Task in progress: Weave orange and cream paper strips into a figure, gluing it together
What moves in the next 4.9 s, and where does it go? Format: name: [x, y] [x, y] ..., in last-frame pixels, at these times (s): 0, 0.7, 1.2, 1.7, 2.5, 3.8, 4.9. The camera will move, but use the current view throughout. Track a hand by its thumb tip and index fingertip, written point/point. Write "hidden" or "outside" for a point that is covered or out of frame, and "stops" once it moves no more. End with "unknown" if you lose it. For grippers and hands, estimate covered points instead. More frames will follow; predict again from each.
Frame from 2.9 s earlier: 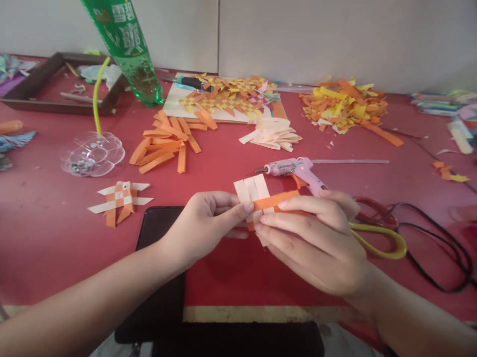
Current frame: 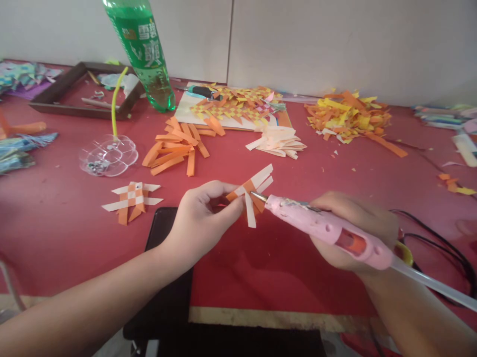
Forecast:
woven orange and cream paper figure: [250, 193] [250, 192] [256, 191] [272, 213] [277, 228] [267, 228] [262, 225]
pink hot glue gun: [330, 229] [316, 188] [310, 172] [305, 176] stops
left hand: [245, 196]/[248, 200] [245, 194]/[246, 198] [247, 191]/[243, 194] [265, 221]/[268, 227] [269, 229]/[270, 237] [274, 231]/[268, 237] [272, 224]/[259, 236]

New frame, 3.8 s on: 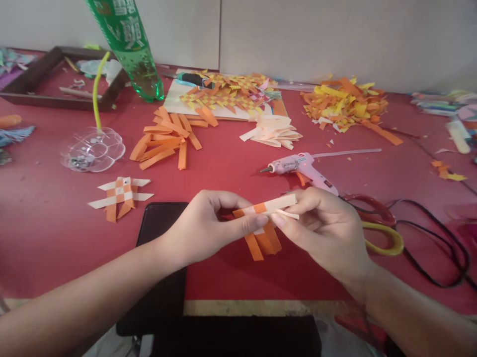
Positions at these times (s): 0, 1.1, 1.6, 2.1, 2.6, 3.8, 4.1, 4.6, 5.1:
woven orange and cream paper figure: [260, 220] [256, 217] [252, 212] [244, 186] [235, 188] [242, 195] [245, 198] [245, 200] [247, 205]
pink hot glue gun: [300, 165] [300, 165] [300, 165] [304, 153] [312, 151] stops
scissors with red and yellow handles: [367, 223] [367, 223] [367, 223] [367, 223] [367, 223] [324, 230] [324, 231] [324, 233] [327, 238]
left hand: [268, 223]/[261, 229] [266, 216]/[253, 228] [261, 207]/[250, 221] [247, 188]/[241, 188] [245, 192]/[233, 184] [245, 193]/[242, 190] [248, 196]/[245, 194] [249, 197]/[235, 188] [251, 202]/[231, 193]
right hand: [277, 215]/[290, 224] [273, 207]/[291, 198] [289, 195]/[297, 187] [318, 170]/[316, 165] unknown

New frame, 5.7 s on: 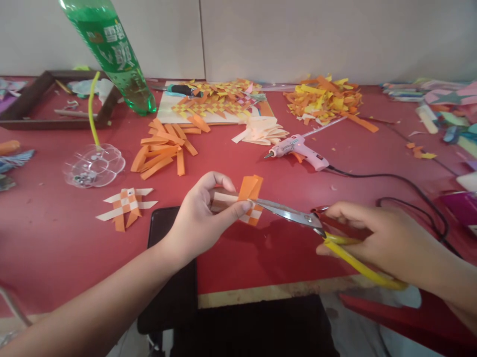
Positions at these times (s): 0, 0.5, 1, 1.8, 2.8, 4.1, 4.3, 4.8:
woven orange and cream paper figure: [248, 203] [248, 210] [253, 215] [257, 216] [261, 223] [255, 206] [255, 209] [256, 212]
scissors with red and yellow handles: [316, 222] [321, 231] [324, 231] [329, 231] [326, 240] [328, 224] stops
left hand: [252, 203]/[230, 194] [252, 205]/[232, 196] [257, 213]/[233, 202] [261, 212]/[237, 202] [262, 220]/[250, 209] [250, 198]/[243, 198] [253, 201]/[244, 201] [253, 205]/[246, 204]
right hand: [313, 246]/[330, 228] [323, 249]/[332, 243] unknown

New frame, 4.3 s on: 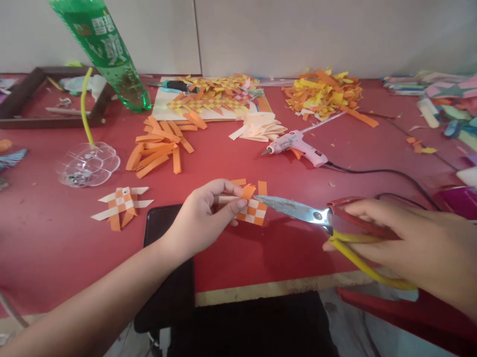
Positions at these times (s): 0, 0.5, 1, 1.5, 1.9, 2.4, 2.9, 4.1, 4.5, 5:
woven orange and cream paper figure: [252, 206] [253, 210] [254, 212] [254, 214] [255, 214] [255, 216] [254, 208] [252, 212] [249, 198] [242, 194]
scissors with red and yellow handles: [326, 218] [326, 221] [326, 223] [326, 225] [328, 225] [329, 226] [332, 206] [343, 209] stops
left hand: [249, 199]/[241, 199] [249, 203]/[243, 202] [252, 205]/[244, 206] [251, 204]/[244, 205] [252, 206]/[245, 206] [253, 209]/[246, 209] [250, 198]/[242, 199] [251, 201]/[245, 204] [243, 191]/[234, 191] [240, 190]/[227, 173]
right hand: [344, 234]/[347, 212] [341, 235]/[347, 212] [336, 239]/[345, 219] [336, 243]/[346, 221] [339, 240]/[347, 235] [340, 245]/[343, 227] [331, 216]/[350, 207] [261, 201]/[260, 206] [277, 176]/[273, 181] [271, 182]/[257, 182]

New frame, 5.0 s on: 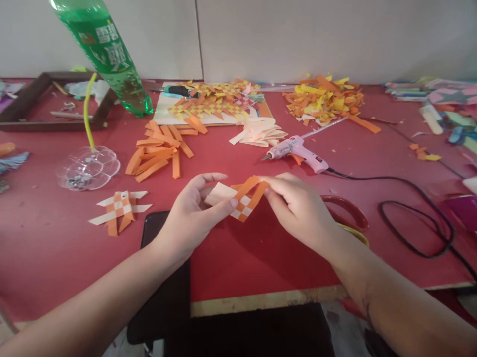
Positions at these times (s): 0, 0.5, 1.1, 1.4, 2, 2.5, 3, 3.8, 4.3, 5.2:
woven orange and cream paper figure: [241, 200] [250, 213] [252, 202] [254, 200] [256, 201] [256, 199] [258, 198] [260, 196] [251, 208] [249, 211]
left hand: [238, 196]/[226, 179] [248, 212]/[235, 180] [232, 189]/[234, 186] [248, 207]/[240, 196] [245, 206]/[240, 189] [239, 203]/[241, 183] [240, 201]/[239, 204] [221, 200]/[220, 220] [249, 207]/[248, 208] [243, 201]/[247, 210]
right hand: [270, 188]/[255, 188] [256, 200]/[254, 179] [260, 193]/[268, 163] [261, 193]/[274, 160] [263, 191]/[273, 161] [264, 190]/[274, 161] [266, 189]/[277, 162] [268, 191]/[283, 161] [258, 202]/[261, 191] [255, 204]/[251, 202]

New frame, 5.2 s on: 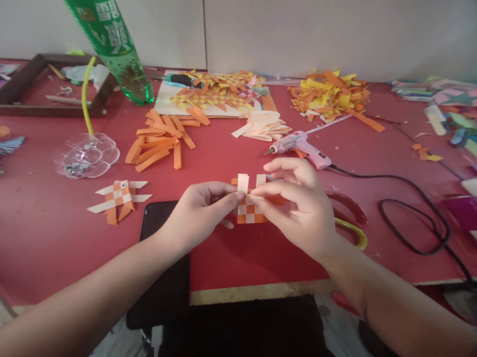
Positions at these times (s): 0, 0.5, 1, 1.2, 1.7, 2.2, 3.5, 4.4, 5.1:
woven orange and cream paper figure: [251, 203] [252, 204] [251, 192] [248, 187] [248, 191] [251, 195] [253, 205] [258, 211] [259, 212]
scissors with red and yellow handles: [341, 215] [341, 215] [341, 215] [341, 215] [334, 186] [331, 222] [323, 224] stops
left hand: [246, 193]/[250, 202] [244, 193]/[241, 190] [246, 198]/[241, 186] [241, 192]/[234, 182] [243, 194]/[234, 189] [245, 199]/[239, 193] [250, 207]/[247, 197] [257, 209]/[249, 197] [257, 214]/[245, 201]
right hand: [258, 197]/[254, 194] [261, 199]/[255, 197] [291, 182]/[287, 176] [330, 196]/[324, 190] [333, 209]/[341, 203] [320, 240]/[336, 217] [321, 243]/[332, 221] [316, 248]/[333, 223] [323, 232]/[340, 216]

